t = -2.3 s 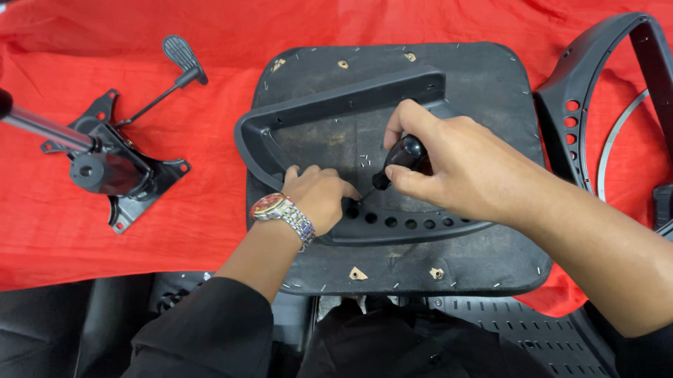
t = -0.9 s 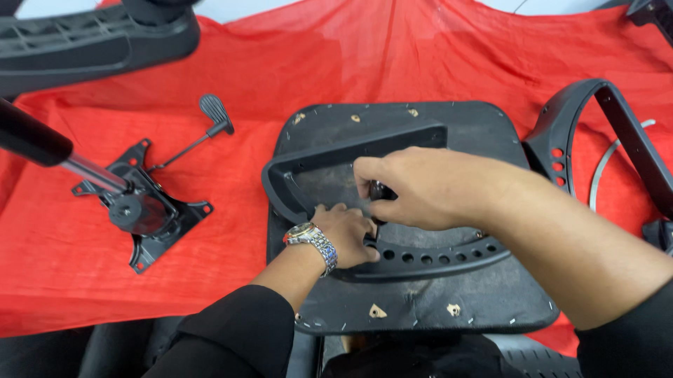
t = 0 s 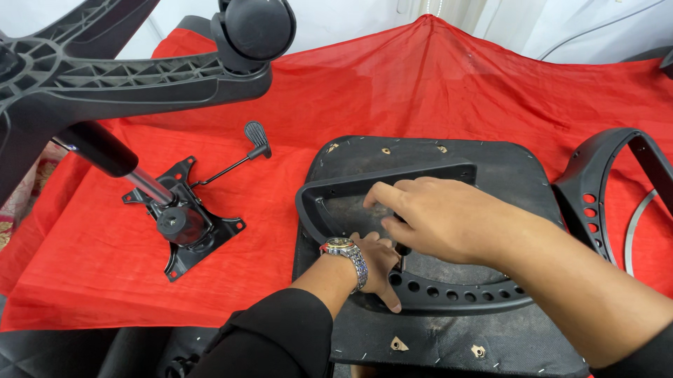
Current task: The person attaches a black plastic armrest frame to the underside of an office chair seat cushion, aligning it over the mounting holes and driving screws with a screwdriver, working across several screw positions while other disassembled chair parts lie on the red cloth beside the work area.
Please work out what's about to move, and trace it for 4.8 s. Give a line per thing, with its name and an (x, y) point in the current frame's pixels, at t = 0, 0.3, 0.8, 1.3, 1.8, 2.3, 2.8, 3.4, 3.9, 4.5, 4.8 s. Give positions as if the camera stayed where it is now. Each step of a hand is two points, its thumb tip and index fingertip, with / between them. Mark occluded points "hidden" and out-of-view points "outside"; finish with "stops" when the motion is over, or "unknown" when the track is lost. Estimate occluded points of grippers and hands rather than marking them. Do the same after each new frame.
black-handled screwdriver: (404, 242) (407, 239) (409, 238) (411, 239) (414, 240) (414, 242) (414, 239) (411, 236) (417, 235) (418, 236) (424, 240)
left hand: (398, 319)/(387, 279) (396, 319)/(394, 269) (395, 320)/(394, 268) (396, 319)/(396, 269) (396, 318)/(396, 269) (398, 284)/(398, 272) (399, 277)/(397, 276) (399, 278)/(398, 274) (403, 280)/(398, 265) (403, 280)/(401, 277) (406, 279)/(403, 275)
right hand: (389, 226)/(377, 206) (397, 222)/(401, 210) (403, 222)/(402, 202) (400, 222)/(403, 204) (406, 226)/(406, 202) (405, 228)/(409, 203) (410, 233)/(427, 214) (405, 231)/(397, 201) (402, 234)/(404, 202) (409, 245)/(407, 212) (418, 231)/(428, 206)

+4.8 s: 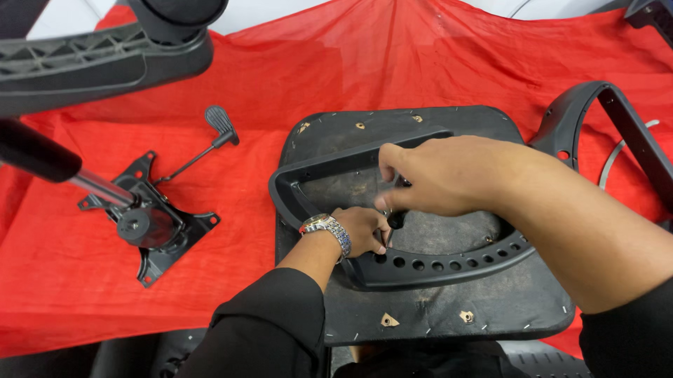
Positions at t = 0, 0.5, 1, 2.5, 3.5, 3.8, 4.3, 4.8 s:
black-handled screwdriver: (397, 212) (399, 209) (396, 206) (448, 218) (449, 215) (447, 215) (447, 212) (466, 207)
black plastic armrest frame: (361, 159) (361, 154) (358, 153) (369, 147) stops
left hand: (384, 253)/(381, 249) (381, 248)/(380, 244) (379, 249)/(378, 245) (388, 240)/(383, 238) (394, 248)/(385, 236) (393, 206)/(385, 207) (361, 205)/(350, 204) (369, 214)/(369, 199)
right hand: (390, 203)/(399, 176) (394, 200)/(399, 174) (390, 195)/(395, 167) (482, 230)/(469, 209) (478, 228)/(467, 208) (477, 230)/(465, 209) (474, 227)/(464, 209) (497, 207)/(485, 199)

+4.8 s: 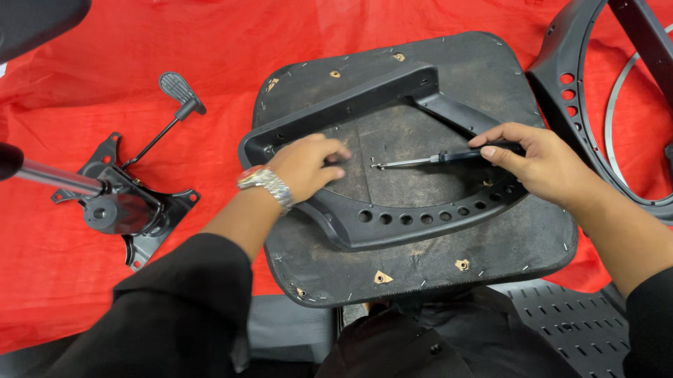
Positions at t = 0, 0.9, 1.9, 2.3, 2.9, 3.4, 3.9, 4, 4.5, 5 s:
black-handled screwdriver: (450, 156) (464, 144) (448, 120) (393, 170) (353, 183) (329, 205) (330, 198) (326, 206) (325, 207) hidden
black plastic armrest frame: (341, 105) (341, 105) (347, 122) (350, 122) (345, 124) (343, 120) (343, 117) (344, 118) (353, 119) (352, 121)
left hand: (344, 179)/(344, 162) (352, 162)/(350, 156) (384, 240)/(366, 207) (316, 210)/(339, 200) (312, 213)/(342, 206) (314, 212)/(342, 204) (314, 215)/(340, 207) (315, 214)/(339, 208) (326, 213)/(346, 208) (336, 210)/(345, 206)
right hand: (482, 153)/(470, 146) (504, 134)/(493, 132) (469, 73)/(477, 82) (390, 144)/(399, 131) (340, 164)/(357, 153) (333, 209)/(315, 201) (325, 190)/(332, 162) (320, 206)/(310, 179) (313, 205)/(290, 172) (304, 225)/(282, 182)

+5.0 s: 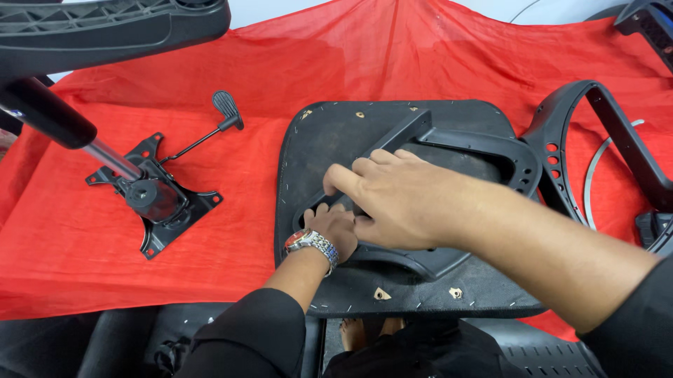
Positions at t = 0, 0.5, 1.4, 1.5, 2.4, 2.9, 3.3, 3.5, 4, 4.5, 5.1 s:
left hand: (348, 232)/(355, 230) (359, 232)/(360, 223) (365, 230)/(364, 228) (370, 225)/(366, 220) (360, 239)/(364, 233) (360, 238)/(363, 240) (358, 239)/(362, 230) (357, 239)/(363, 234) (362, 244)/(364, 236) (356, 239)/(352, 230) (357, 242)/(359, 239)
right hand: (346, 225)/(330, 187) (341, 227)/(338, 199) (354, 232)/(336, 208) (350, 237)/(317, 213) (346, 218)/(360, 206) (352, 200)/(375, 186) (354, 229)/(345, 205) (347, 210)/(364, 195) (355, 212)/(361, 197) (356, 226)/(343, 197) (360, 217)/(366, 194)

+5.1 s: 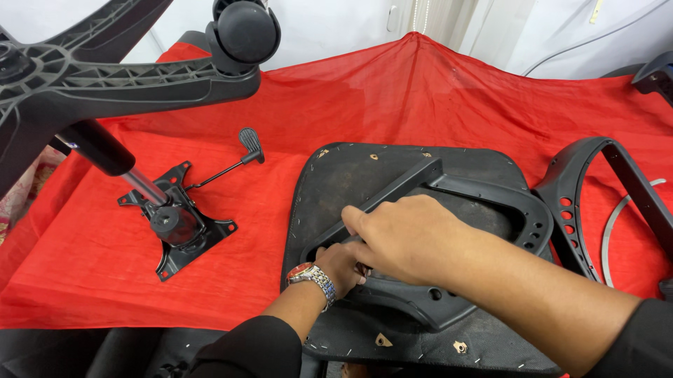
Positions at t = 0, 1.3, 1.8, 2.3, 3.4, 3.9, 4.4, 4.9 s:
black-handled screwdriver: hidden (469, 234) (508, 247) (512, 221) (377, 241) (345, 252) (327, 253) (323, 255)
black plastic armrest frame: (379, 200) (381, 204) (398, 193) (398, 193) (389, 198) (393, 193) stops
left hand: (365, 279)/(368, 276) (377, 269)/(372, 268) (392, 235)/(395, 234) (389, 289)/(394, 244) (335, 254)/(333, 237) (343, 254)/(343, 258) (340, 261)/(335, 266) (341, 260)/(339, 252)
right hand: (366, 259)/(373, 235) (482, 235)/(476, 222) (520, 241)/(529, 240) (516, 221)/(527, 215) (364, 253)/(379, 233) (352, 263)/(352, 247) (334, 256)/(322, 252) (351, 264)/(315, 269)

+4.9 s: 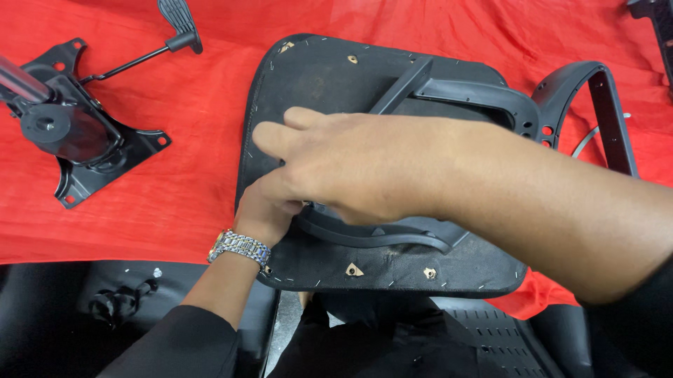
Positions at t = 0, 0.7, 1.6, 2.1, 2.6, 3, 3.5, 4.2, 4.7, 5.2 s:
black-handled screwdriver: (299, 189) (291, 192) hidden hidden (312, 148) (304, 144) (289, 143) (298, 147) (288, 142) (287, 135)
black plastic armrest frame: (379, 110) (379, 110) (362, 129) (372, 134) (384, 101) (385, 83) (391, 93) (394, 77) stops
left hand: (307, 192)/(303, 182) (307, 203)/(300, 197) (309, 202)/(307, 190) (319, 217)/(323, 200) (323, 217)/(309, 186) (321, 205)/(305, 176) (307, 176)/(304, 172) (290, 164)/(298, 154) (308, 176)/(289, 146) (312, 173)/(295, 141)
right hand: (335, 202)/(287, 206) (311, 204)/(301, 173) (293, 231)/(271, 200) (296, 226)/(294, 195) (301, 162)/(299, 128) (304, 171)/(292, 159) (288, 174)/(271, 124) (315, 141)/(259, 125) (291, 153)/(277, 124) (288, 145)/(273, 117)

